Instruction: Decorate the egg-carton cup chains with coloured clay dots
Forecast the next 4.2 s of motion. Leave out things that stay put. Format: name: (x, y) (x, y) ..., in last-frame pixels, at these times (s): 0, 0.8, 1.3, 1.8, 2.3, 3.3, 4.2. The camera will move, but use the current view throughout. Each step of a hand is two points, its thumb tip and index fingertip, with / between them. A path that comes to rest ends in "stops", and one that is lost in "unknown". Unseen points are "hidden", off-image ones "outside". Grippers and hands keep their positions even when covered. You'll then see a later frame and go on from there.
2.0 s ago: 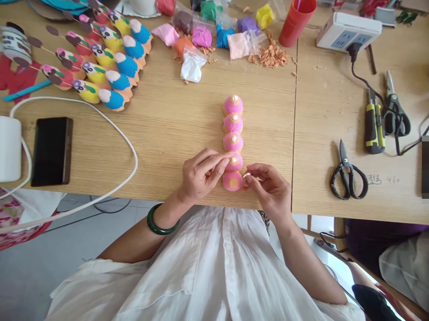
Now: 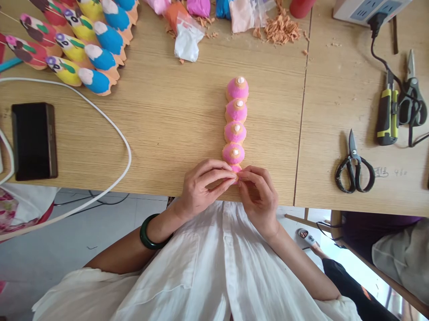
pink egg-carton cup chain: (235, 132) (235, 132) (235, 132) (235, 132) (241, 123) (229, 132) (233, 140)
small pale clay dot: (233, 168) (231, 159) (231, 159) (231, 159) (247, 173) (214, 183) (226, 191)
left hand: (234, 178)/(235, 177) (222, 143)/(232, 126) (220, 142)/(237, 130) (221, 67)/(215, 58) (239, 72)/(232, 60) (246, 75)/(246, 60) (245, 82)/(247, 68)
right hand: (241, 181)/(236, 176) (247, 151)/(237, 140) (245, 148)/(236, 137) (247, 83)/(241, 75) (245, 68)/(245, 71) (249, 74)/(249, 90) (251, 81)/(249, 92)

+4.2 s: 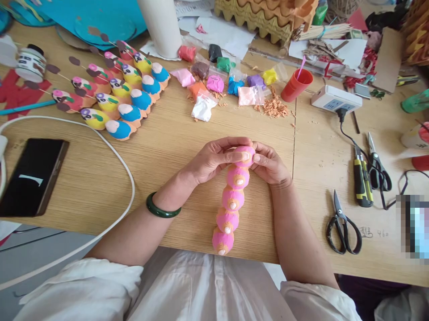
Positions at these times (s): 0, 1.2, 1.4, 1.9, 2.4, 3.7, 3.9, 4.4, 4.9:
pink egg-carton cup chain: (233, 199) (236, 198) (237, 198) (235, 199) (240, 196) (241, 197) (241, 197) (243, 197) (244, 196)
small pale clay dot: (222, 251) (230, 251) (230, 250) (225, 251) (235, 250) (237, 249) (235, 249) (238, 248) (243, 248)
left hand: (247, 156)/(248, 142) (239, 149)/(249, 135) (242, 153)/(247, 135) (242, 151)/(246, 132) (242, 148)/(246, 131) (243, 150)/(243, 133) (246, 151)/(243, 134) (242, 148)/(246, 134) (247, 153)/(244, 136)
right hand: (252, 155)/(249, 155) (245, 153)/(244, 154) (244, 153)/(244, 154) (238, 156)/(241, 156) (249, 150)/(246, 150) (245, 151)/(243, 152) (243, 152)/(243, 153) (248, 149)/(246, 151) (250, 146)/(245, 149)

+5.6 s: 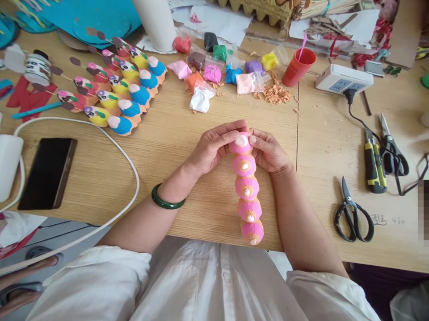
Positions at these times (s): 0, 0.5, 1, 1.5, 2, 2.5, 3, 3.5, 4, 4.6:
pink egg-carton cup chain: (247, 187) (253, 187) (246, 184) (246, 186) (246, 182) (244, 181) (251, 183) (253, 183) (255, 184) (250, 183)
small pale clay dot: (253, 242) (271, 245) (252, 235) (255, 235) (254, 233) (248, 232) (265, 239) (270, 241) (273, 242) (260, 236)
left hand: (241, 132)/(244, 123) (245, 139)/(245, 124) (239, 130)/(243, 121) (244, 138)/(243, 126) (245, 139)/(244, 126) (248, 143)/(247, 128) (245, 137)/(248, 126) (246, 146)/(251, 126) (244, 142)/(252, 126) (244, 143)/(251, 125)
right hand: (249, 136)/(246, 140) (250, 134)/(246, 139) (244, 135)/(245, 139) (244, 139)/(244, 140) (246, 135)/(244, 138) (244, 129)/(242, 137) (245, 129)/(246, 138) (247, 127)/(246, 137) (250, 130)/(248, 138) (248, 131)/(247, 138)

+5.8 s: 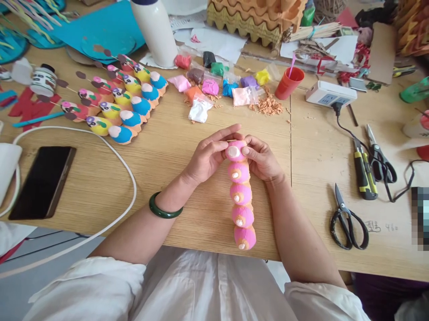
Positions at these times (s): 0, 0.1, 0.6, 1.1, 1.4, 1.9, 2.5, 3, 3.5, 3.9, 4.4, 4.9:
small pale clay dot: (242, 246) (241, 246) (251, 250) (249, 246) (248, 246) (251, 247) (243, 249) (243, 246) (250, 249) (251, 249) (247, 250) (254, 248)
left hand: (229, 143)/(239, 126) (229, 143)/(239, 127) (238, 163)/(246, 132) (239, 157)/(244, 132) (237, 155)/(241, 132) (232, 155)/(243, 131) (234, 151)/(240, 132) (237, 156)/(245, 130) (232, 145)/(245, 128) (243, 166)/(252, 132) (241, 157)/(249, 130) (237, 153)/(248, 132)
right hand: (240, 147)/(242, 148) (239, 148)/(242, 149) (247, 150)/(245, 149) (242, 150)/(243, 148) (239, 150)/(243, 149) (241, 148)/(243, 148) (233, 154)/(238, 153) (234, 152)/(236, 150) (242, 153)/(240, 150) (248, 159)/(245, 152) (243, 161)/(244, 157) (249, 155)/(243, 149)

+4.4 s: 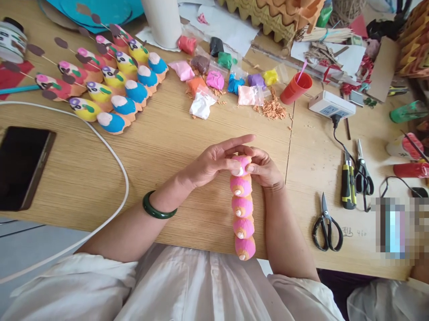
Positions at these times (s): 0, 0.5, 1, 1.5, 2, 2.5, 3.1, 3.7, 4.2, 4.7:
pink egg-carton cup chain: (243, 206) (244, 206) (246, 205) (245, 198) (243, 197) (242, 196) (249, 198) (252, 201) (243, 196) (243, 196)
small pale clay dot: (242, 257) (249, 255) (251, 254) (251, 248) (247, 246) (246, 247) (257, 247) (265, 254) (250, 247) (246, 245)
left hand: (243, 165)/(254, 137) (240, 161)/(253, 139) (244, 169)/(253, 141) (245, 162)/(251, 139) (243, 159)/(248, 140) (239, 148)/(247, 139) (240, 154)/(247, 138) (243, 157)/(249, 141) (245, 161)/(248, 144) (244, 163)/(252, 142)
right hand: (245, 168)/(245, 162) (252, 163)/(244, 154) (253, 160)/(244, 153) (247, 154)/(243, 152) (241, 156)/(241, 154) (240, 154)/(241, 154) (244, 155)/(242, 153) (251, 151)/(244, 152) (244, 149)/(242, 151) (245, 150)/(242, 151)

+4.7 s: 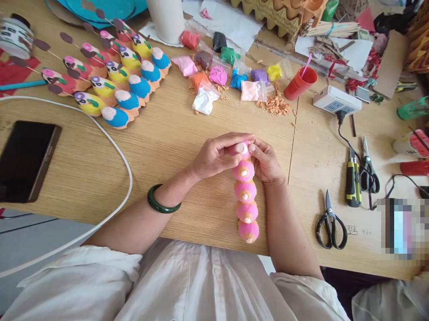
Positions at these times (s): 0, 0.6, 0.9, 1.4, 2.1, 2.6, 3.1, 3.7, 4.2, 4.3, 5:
pink egg-carton cup chain: (246, 191) (252, 195) (242, 176) (238, 172) (234, 163) (233, 165) (233, 165) (233, 167) (234, 171) stops
small pale clay dot: (249, 240) (263, 246) (221, 219) (231, 218) (215, 205) (213, 206) (215, 207) (217, 212) (221, 215) stops
left hand: (247, 157)/(255, 136) (242, 143)/(249, 139) (242, 137)/(244, 128) (251, 145)/(252, 132) (247, 139)/(245, 120) (247, 141)/(240, 118) (244, 136)/(239, 117) (247, 144)/(245, 125) (245, 144)/(244, 131) (246, 146)/(245, 134) (243, 146)/(246, 138)
right hand: (248, 144)/(244, 146) (249, 147)/(243, 147) (263, 130)/(256, 134) (269, 126)/(252, 135) (251, 140)/(245, 129) (248, 142)/(242, 132) (250, 142)/(246, 135) (249, 146)/(243, 137) (248, 147)/(241, 139) (246, 147)/(240, 139) (243, 148)/(239, 138)

